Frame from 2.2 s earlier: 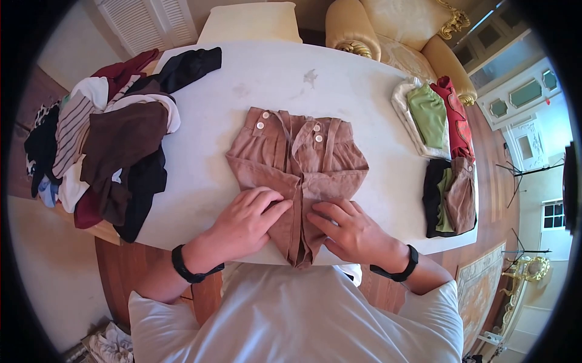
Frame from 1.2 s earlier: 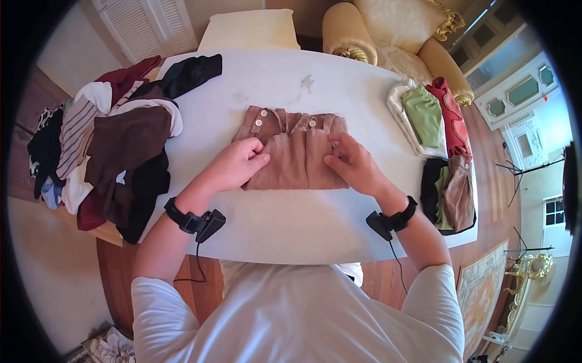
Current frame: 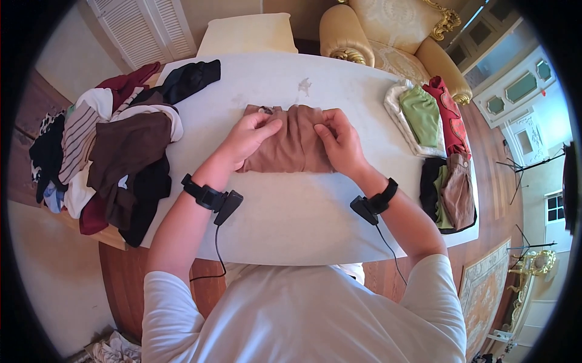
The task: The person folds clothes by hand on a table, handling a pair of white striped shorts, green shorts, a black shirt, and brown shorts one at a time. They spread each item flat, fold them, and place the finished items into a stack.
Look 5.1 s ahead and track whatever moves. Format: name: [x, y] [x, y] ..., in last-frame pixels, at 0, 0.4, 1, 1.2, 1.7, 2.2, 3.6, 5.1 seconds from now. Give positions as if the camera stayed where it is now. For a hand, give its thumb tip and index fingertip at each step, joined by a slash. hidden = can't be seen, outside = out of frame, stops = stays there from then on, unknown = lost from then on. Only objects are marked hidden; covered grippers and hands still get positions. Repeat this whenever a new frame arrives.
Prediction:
light brown shorts with buttons: [291, 141] [292, 141] [289, 138] [292, 138] [292, 138] [271, 125] [289, 182] [277, 173]
left hand: [277, 119]/[282, 124] [279, 122]/[277, 115] [304, 165]/[300, 133] [302, 166]/[294, 132] [301, 168]/[291, 130] [276, 166]/[271, 129] [253, 208]/[276, 190] [247, 161]/[238, 162]
right hand: [317, 129]/[320, 121] [317, 128]/[325, 120] [314, 136]/[309, 120] [304, 159]/[300, 129] [306, 163]/[307, 129] [329, 142]/[311, 119] [340, 213]/[308, 191] [308, 169]/[323, 168]

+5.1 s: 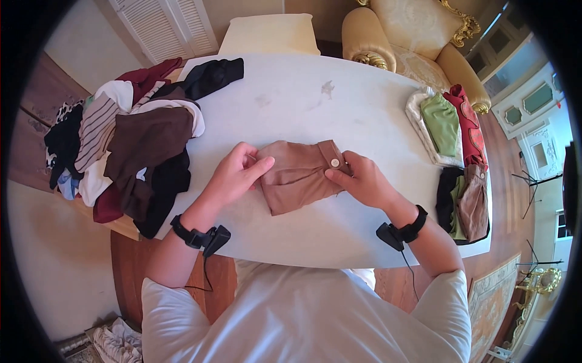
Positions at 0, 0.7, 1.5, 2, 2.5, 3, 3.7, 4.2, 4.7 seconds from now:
light brown shorts with buttons: [298, 174] [302, 176] [305, 175] [305, 175] [304, 176] [300, 181] [308, 185] [308, 177] [307, 178]
left hand: [269, 161]/[260, 161] [267, 170]/[256, 162] [274, 170]/[268, 162] [288, 155]/[283, 148] [288, 154]/[287, 148] [287, 157]/[289, 148] [301, 155]/[289, 165] [296, 147]/[290, 152] [296, 147]/[287, 146]
right hand: [328, 173]/[344, 172] [334, 162]/[339, 148] [331, 148]/[334, 135] [326, 147]/[331, 143] [328, 144]/[330, 141] [319, 143]/[318, 140] [318, 141]/[321, 142] [321, 135]/[322, 136] [321, 142]/[319, 138]

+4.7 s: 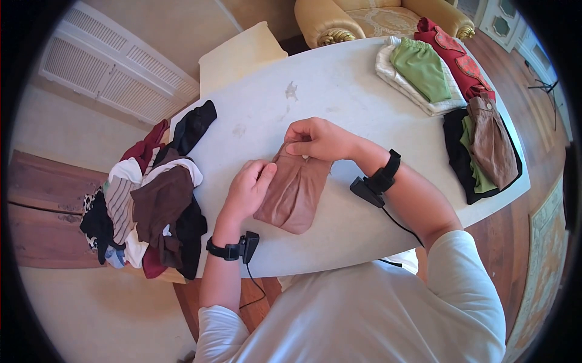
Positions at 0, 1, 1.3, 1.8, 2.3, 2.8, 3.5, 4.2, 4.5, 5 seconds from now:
light brown shorts with buttons: [294, 188] [293, 186] [293, 185] [294, 188] [275, 163] [263, 152] [271, 162] stops
left hand: [271, 165]/[268, 166] [281, 160]/[276, 162] [280, 158]/[274, 166] [279, 160]/[274, 166] [250, 140]/[259, 149] [228, 135]/[239, 140] [263, 170]/[244, 145] [280, 190]/[277, 161] [281, 193]/[276, 162] [277, 196]/[264, 165]
right hand: [290, 151]/[289, 147] [292, 151]/[299, 140] [291, 146]/[298, 139] [282, 148]/[298, 148] [284, 113]/[285, 124] [270, 161]/[264, 151] [309, 175]/[305, 160] [303, 172]/[297, 162] [305, 171]/[298, 163] [295, 174]/[309, 168]

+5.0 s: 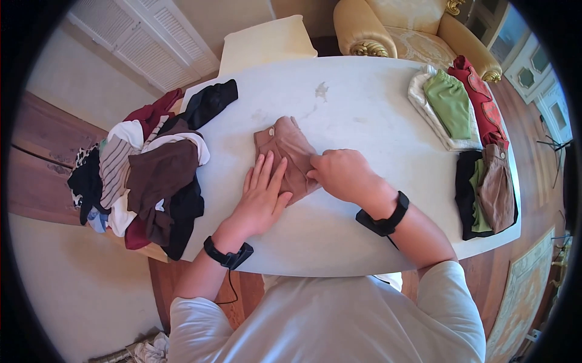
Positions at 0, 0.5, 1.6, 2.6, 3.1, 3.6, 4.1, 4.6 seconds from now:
light brown shorts with buttons: [288, 156] [290, 172] [288, 163] [297, 158] [305, 157] [309, 165] [311, 168] [319, 184]
left hand: [288, 194]/[281, 159] [278, 150]/[286, 131] [280, 165]/[251, 126] [282, 131]/[278, 123] [287, 131]/[289, 119] [301, 141]/[296, 111] [293, 140]/[294, 127] [317, 146]/[320, 121]
right hand: [312, 177]/[326, 173] [318, 176]/[293, 151] [316, 174]/[321, 169] [316, 166]/[321, 134] [315, 126]/[312, 119] [316, 122]/[309, 123] [317, 122]/[311, 122] [336, 159]/[328, 148]

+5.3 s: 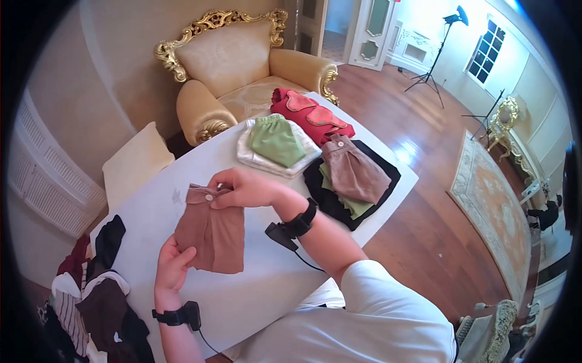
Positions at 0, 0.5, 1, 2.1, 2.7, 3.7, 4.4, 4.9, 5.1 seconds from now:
light brown shorts with buttons: [212, 231] [267, 256] [260, 233] [276, 134] [269, 141] [276, 138] stops
left hand: [194, 248]/[192, 227] [255, 246]/[254, 222] [246, 215]/[253, 206] [239, 208]/[242, 213] [233, 203]/[241, 214] [231, 204]/[238, 215] [190, 243]/[194, 245] [164, 279]/[168, 283] [164, 276]/[167, 279]
right hand: [214, 206]/[210, 198] [268, 235]/[260, 228] [268, 223]/[262, 209] [278, 121]/[279, 120] [257, 150]/[261, 122] [259, 153]/[262, 126] [174, 224]/[180, 209] [185, 227]/[184, 226] [185, 221]/[186, 223]

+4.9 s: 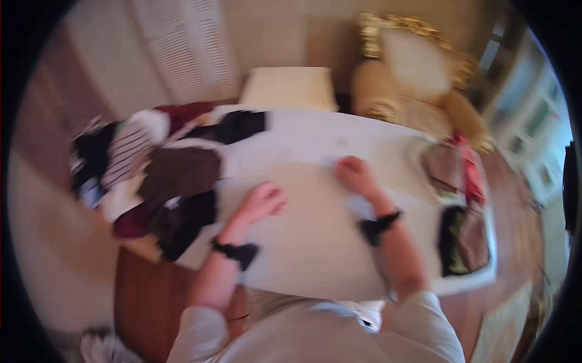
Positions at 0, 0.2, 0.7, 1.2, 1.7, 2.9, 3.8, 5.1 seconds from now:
black shirt: [189, 218] [189, 218] [189, 218] [189, 218] [189, 218] [197, 182] [310, 173] [326, 212]
dark brown garment: [177, 177] [177, 177] [170, 169] [191, 166] [189, 167] [155, 170] stops
left hand: [284, 194]/[282, 200] [287, 192]/[284, 196] [213, 174]/[214, 149] [192, 148]/[188, 146] [186, 178]/[181, 150] [195, 195]/[190, 186] [320, 90]/[319, 81] [299, 163]/[293, 144]
right hand: [338, 171]/[336, 169] [344, 167]/[342, 169] [348, 162]/[346, 165] [348, 162]/[346, 165] [348, 161]/[346, 165] [349, 162]/[347, 165] [371, 146]/[347, 149] [359, 185]/[358, 156]

